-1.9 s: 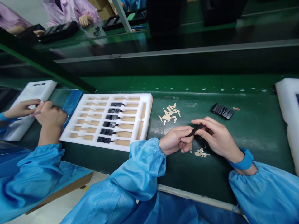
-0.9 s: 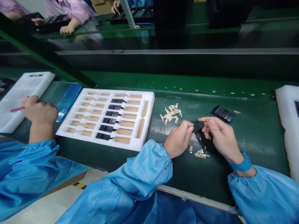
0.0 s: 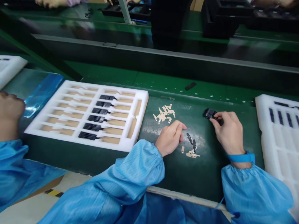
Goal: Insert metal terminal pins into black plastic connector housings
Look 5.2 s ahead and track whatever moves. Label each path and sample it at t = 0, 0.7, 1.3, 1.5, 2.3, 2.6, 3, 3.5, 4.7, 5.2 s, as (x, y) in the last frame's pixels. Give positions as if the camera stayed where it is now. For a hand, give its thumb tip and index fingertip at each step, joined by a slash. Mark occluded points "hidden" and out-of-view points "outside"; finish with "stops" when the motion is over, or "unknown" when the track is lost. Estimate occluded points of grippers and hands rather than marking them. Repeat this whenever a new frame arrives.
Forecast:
black plastic connector housing: (213, 115) (189, 131) (180, 118) (179, 121) (181, 125) (188, 140) (182, 127) (183, 130) (179, 124) (179, 124)
small metal terminal pin: hidden hidden (187, 136) (192, 132) (190, 128) (192, 122) (191, 127) (190, 131) (188, 128) (187, 129)
left hand: (181, 126)/(185, 130) (188, 127)/(189, 125) (177, 119)/(178, 118) (184, 125)/(183, 121) (190, 129)/(181, 132) (191, 144)/(188, 145) (188, 129)/(188, 127) (186, 134)/(186, 134) (187, 128)/(184, 127) (187, 127)/(183, 131)
right hand: (213, 118)/(214, 117) (192, 133)/(189, 128) (193, 136)/(194, 137) (191, 131)/(193, 131) (194, 127)/(194, 128) (197, 125)/(197, 126) (193, 128)/(192, 130) (191, 129)/(192, 132) stops

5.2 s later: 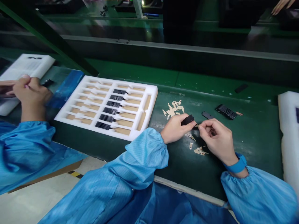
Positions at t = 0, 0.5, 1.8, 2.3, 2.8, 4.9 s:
black plastic connector housing: (187, 120) (176, 111) hidden hidden hidden hidden
left hand: (196, 124)/(191, 127) (184, 111)/(181, 116) unknown
right hand: (201, 128)/(201, 129) (205, 120)/(200, 117) (188, 126)/(190, 121) unknown

